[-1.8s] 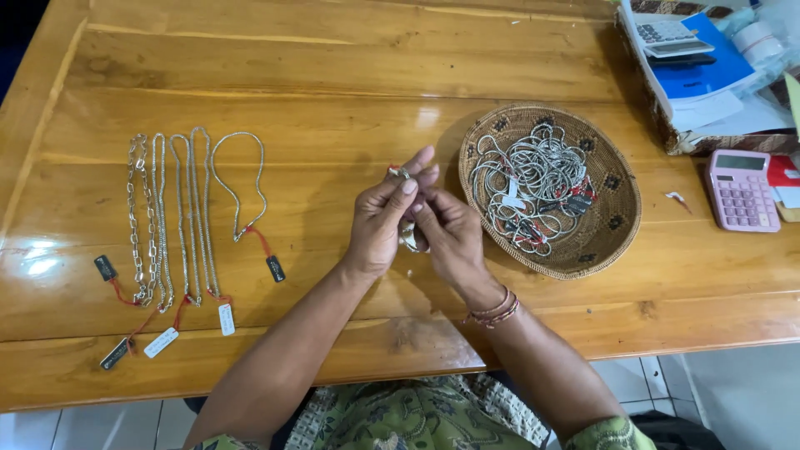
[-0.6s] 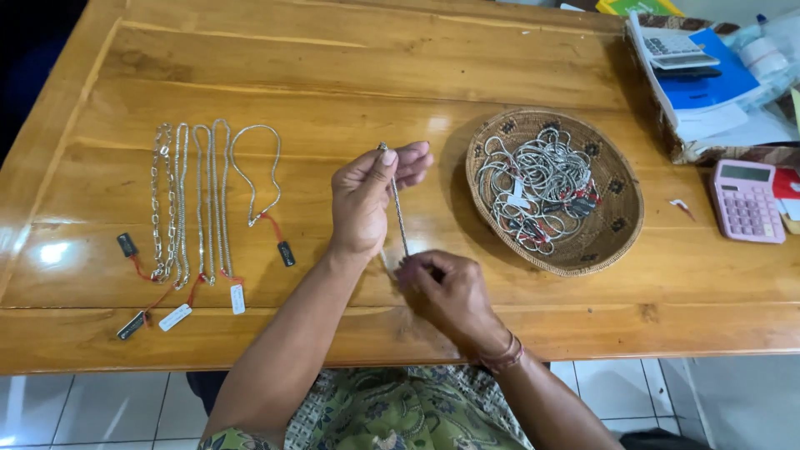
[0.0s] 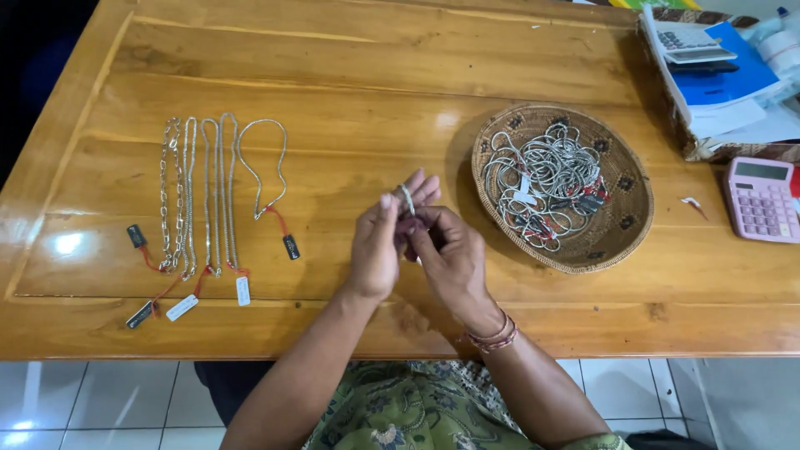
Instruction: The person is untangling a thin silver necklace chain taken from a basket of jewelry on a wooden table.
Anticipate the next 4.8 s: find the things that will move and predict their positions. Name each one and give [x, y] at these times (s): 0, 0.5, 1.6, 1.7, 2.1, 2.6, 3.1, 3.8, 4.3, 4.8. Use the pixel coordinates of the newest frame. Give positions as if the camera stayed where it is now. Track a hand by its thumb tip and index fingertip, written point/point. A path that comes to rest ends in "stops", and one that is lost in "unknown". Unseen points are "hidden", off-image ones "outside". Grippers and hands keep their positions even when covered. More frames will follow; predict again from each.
thin silver necklace chain: [409, 204] [395, 224] [389, 204] [391, 207] [402, 215] [401, 222] [404, 243] [403, 229] [406, 241] [399, 243]
small maroon polishing cloth: [411, 225] [425, 273] [407, 229] [407, 239] [415, 249] [411, 260] [431, 248] [409, 256] [434, 248] [418, 257]
left hand: [386, 194]/[419, 171] [372, 184]/[396, 179] [396, 212]/[411, 193] [396, 213]/[410, 197] [405, 220]/[422, 206] [405, 229]/[422, 213] [397, 232]/[415, 215] [397, 225]/[424, 222] [423, 257]/[438, 253] [421, 264]/[425, 280]
right hand: [413, 228]/[405, 219] [423, 274]/[408, 273] [410, 225]/[412, 214] [403, 233]/[403, 228] [413, 243]/[417, 231] [404, 255]/[410, 247] [420, 249]/[420, 252] [408, 252]/[402, 248] [431, 234]/[428, 238] [419, 249]/[416, 250]

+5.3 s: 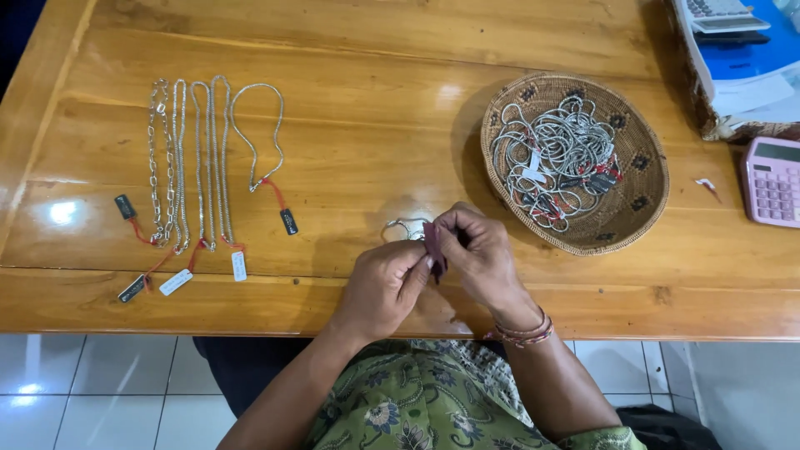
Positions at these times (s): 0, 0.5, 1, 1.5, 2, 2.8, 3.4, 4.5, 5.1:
thin silver necklace chain: [406, 229] [404, 233] [406, 240] [402, 245] [413, 248] [403, 258] [402, 262] [395, 255] [389, 225]
small maroon polishing cloth: [434, 247] [431, 248] [433, 268] [433, 268] [452, 220] [422, 256] [415, 267] [412, 248] [462, 229]
left hand: [431, 256]/[426, 276] [432, 262]/[418, 282] [430, 267]/[416, 284] [429, 279]/[414, 293] [404, 272]/[410, 284] [413, 269]/[401, 276] [406, 276]/[403, 275] [392, 237]/[385, 242] [314, 218]/[318, 217]
right hand: [428, 232]/[431, 246] [424, 222]/[435, 255] [426, 235]/[427, 259] [422, 225]/[424, 252] [465, 198]/[456, 209] [423, 254]/[418, 254] [421, 267]/[417, 278] [418, 246]/[422, 264] [478, 219]/[463, 227]

